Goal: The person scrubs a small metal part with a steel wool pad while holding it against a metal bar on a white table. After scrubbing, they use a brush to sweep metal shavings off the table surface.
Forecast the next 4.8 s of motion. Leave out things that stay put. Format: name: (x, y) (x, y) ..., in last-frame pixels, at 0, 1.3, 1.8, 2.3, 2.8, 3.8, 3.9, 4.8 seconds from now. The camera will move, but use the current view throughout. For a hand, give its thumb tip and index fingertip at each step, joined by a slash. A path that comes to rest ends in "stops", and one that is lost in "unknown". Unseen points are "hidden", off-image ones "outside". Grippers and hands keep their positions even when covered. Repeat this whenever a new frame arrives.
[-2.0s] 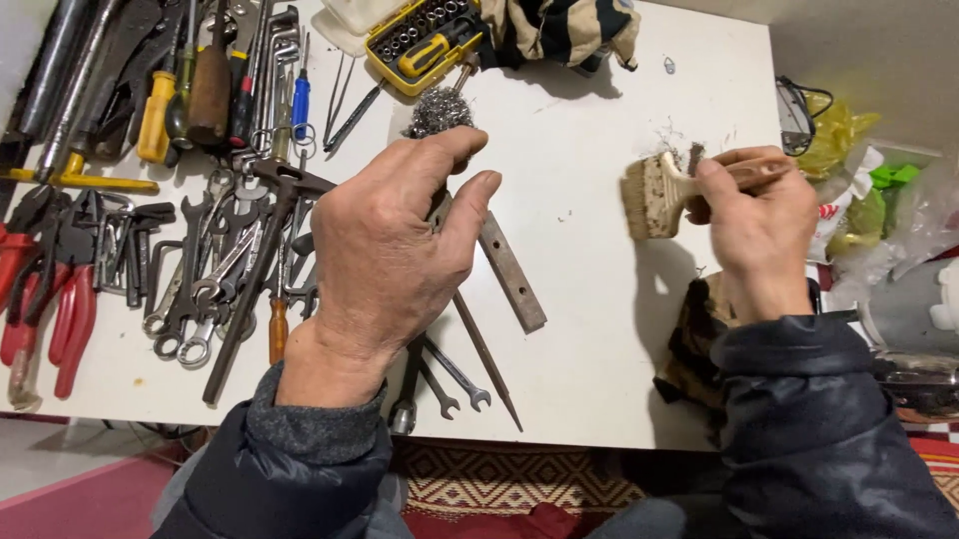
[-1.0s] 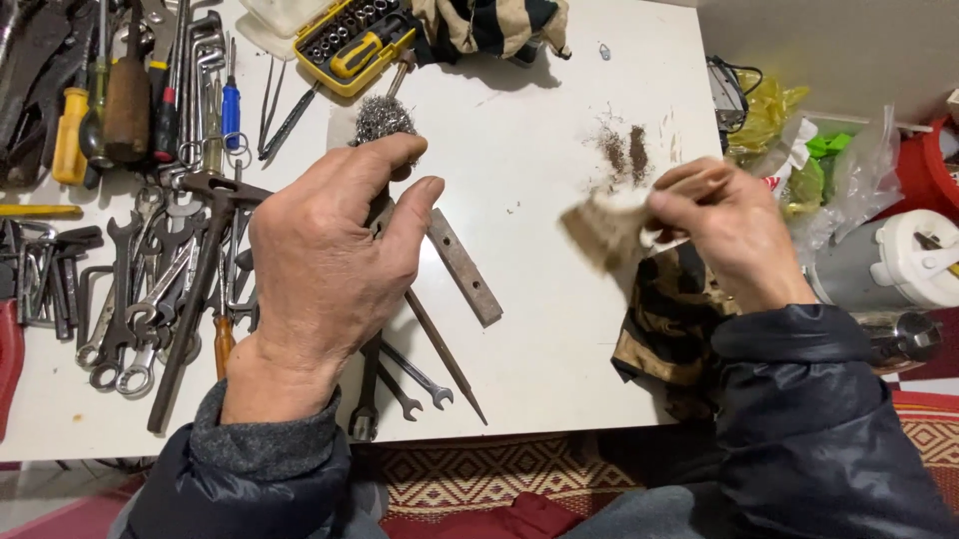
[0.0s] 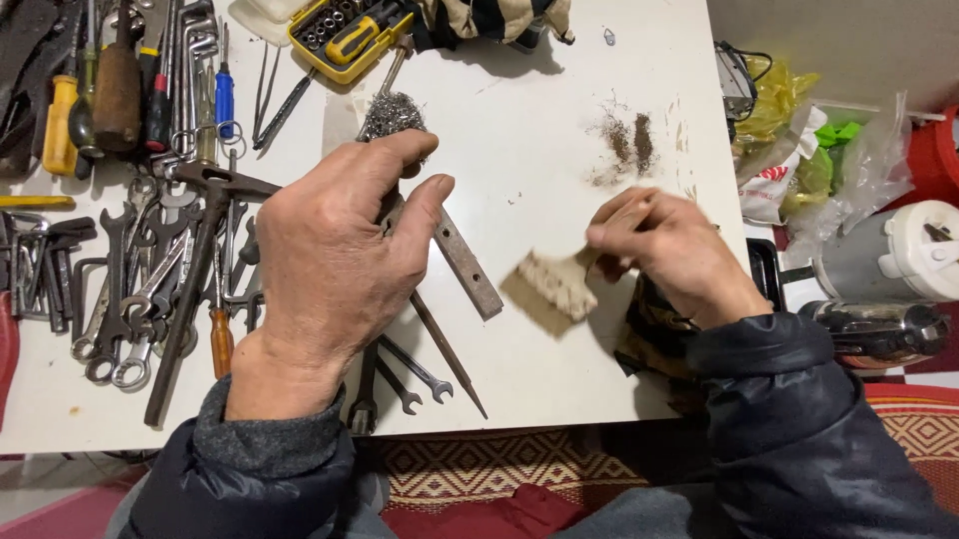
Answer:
wide wooden-handled paintbrush: (566, 279) (657, 250) (657, 250) (679, 239) (676, 221) hidden hidden (827, 350)
flat metal bar with two holes: (466, 264) (456, 260) (490, 290) (496, 306) stops
tan and black striped rag: (659, 337) (659, 337) (659, 337) (659, 337) (627, 344) (502, 172) (476, 158) (710, 316)
steel wool pad: (393, 118) (355, 112) (341, 111) (358, 112) (359, 111) (340, 113) (336, 112) (364, 123)
left hand: (442, 179)/(429, 140) (423, 174)/(402, 132) (415, 171)/(388, 128) (426, 174)/(403, 133) (428, 174)/(405, 132) (411, 173)/(390, 133) (410, 173)/(383, 132) (431, 186)/(406, 143)
right hand: (595, 233)/(597, 230) (463, 303)/(486, 231) (534, 331)/(517, 260) (681, 295)/(634, 273) (656, 256)/(658, 248) (537, 207)/(558, 211) (546, 162)/(566, 176) (862, 267)/(864, 247)

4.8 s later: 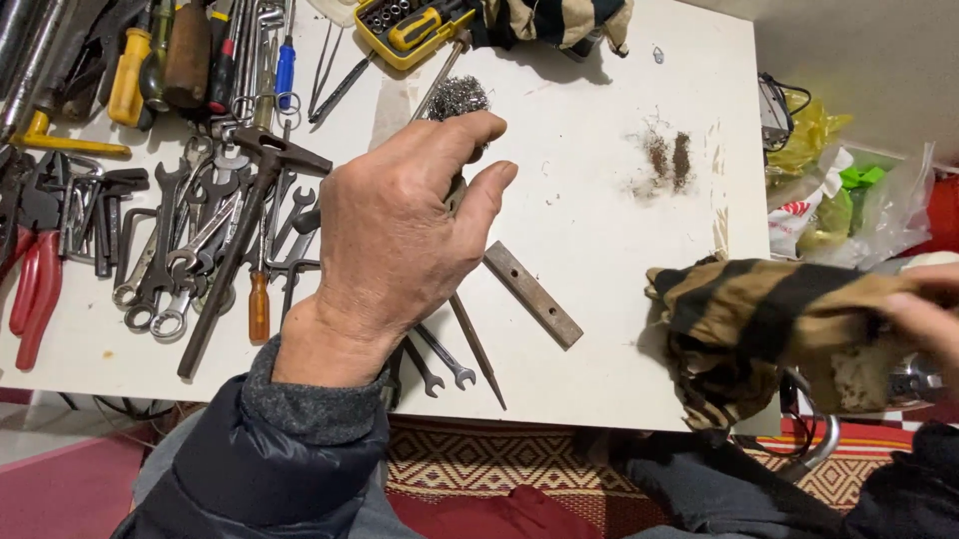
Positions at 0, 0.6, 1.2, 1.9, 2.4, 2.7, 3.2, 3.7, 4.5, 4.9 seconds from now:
wide wooden-handled paintbrush: (854, 374) (604, 206) (537, 169) (554, 240) (592, 177) (576, 191) (628, 157) (480, 88) (589, 209) (762, 178)
tan and black striped rag: (742, 329) (613, 299) stops
steel wool pad: (457, 99) (441, 93) (414, 88) (430, 94) (429, 91) (428, 89) (418, 86) (368, 73) (415, 85) (430, 94)
left hand: (509, 167)/(494, 122) (503, 156)/(485, 114) (483, 150)/(464, 108) (495, 157)/(476, 115) (494, 159)/(473, 112) (494, 154)/(474, 112) (481, 152)/(462, 108) (441, 139)/(415, 86) (478, 152)/(459, 100) (486, 160)/(472, 111)
right hand: (890, 300)/(893, 281) (674, 200)/(670, 191) (615, 141)/(614, 150) (597, 186)/(615, 180) (641, 141)/(650, 153) (635, 140)/(646, 153) (690, 120)/(709, 134) (552, 57)/(558, 71) (656, 176)/(659, 178) (792, 185)/(791, 172)

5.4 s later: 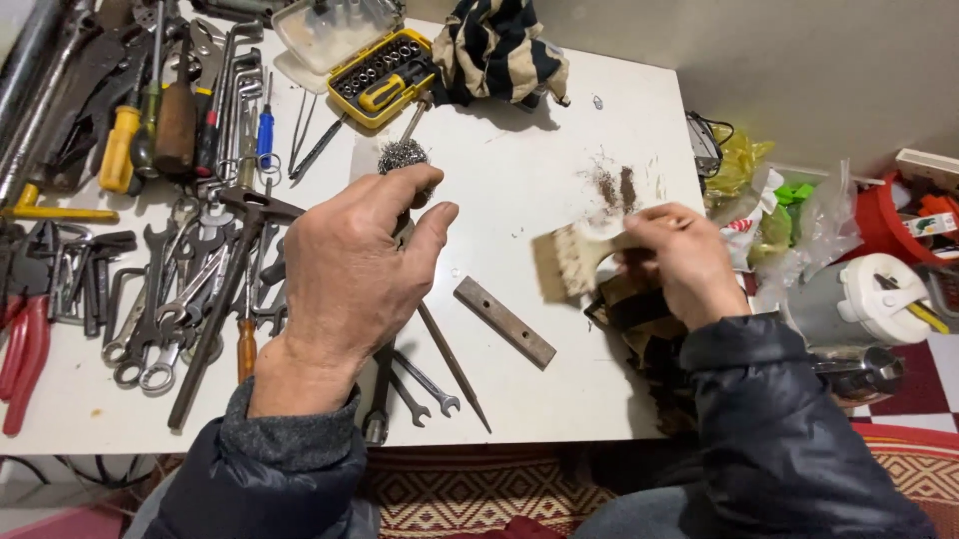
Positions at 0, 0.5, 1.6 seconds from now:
wide wooden-handled paintbrush: (587, 256) (500, 169) (459, 181)
flat metal bar with two holes: (505, 322) (505, 322) (514, 299)
steel wool pad: (402, 157) (377, 148) (433, 187)
left hand: (451, 207)/(436, 171) (436, 202)/(415, 160) (482, 242)/(474, 212)
right hand: (626, 220)/(631, 224) (531, 212)/(509, 202) (510, 323)/(521, 278)

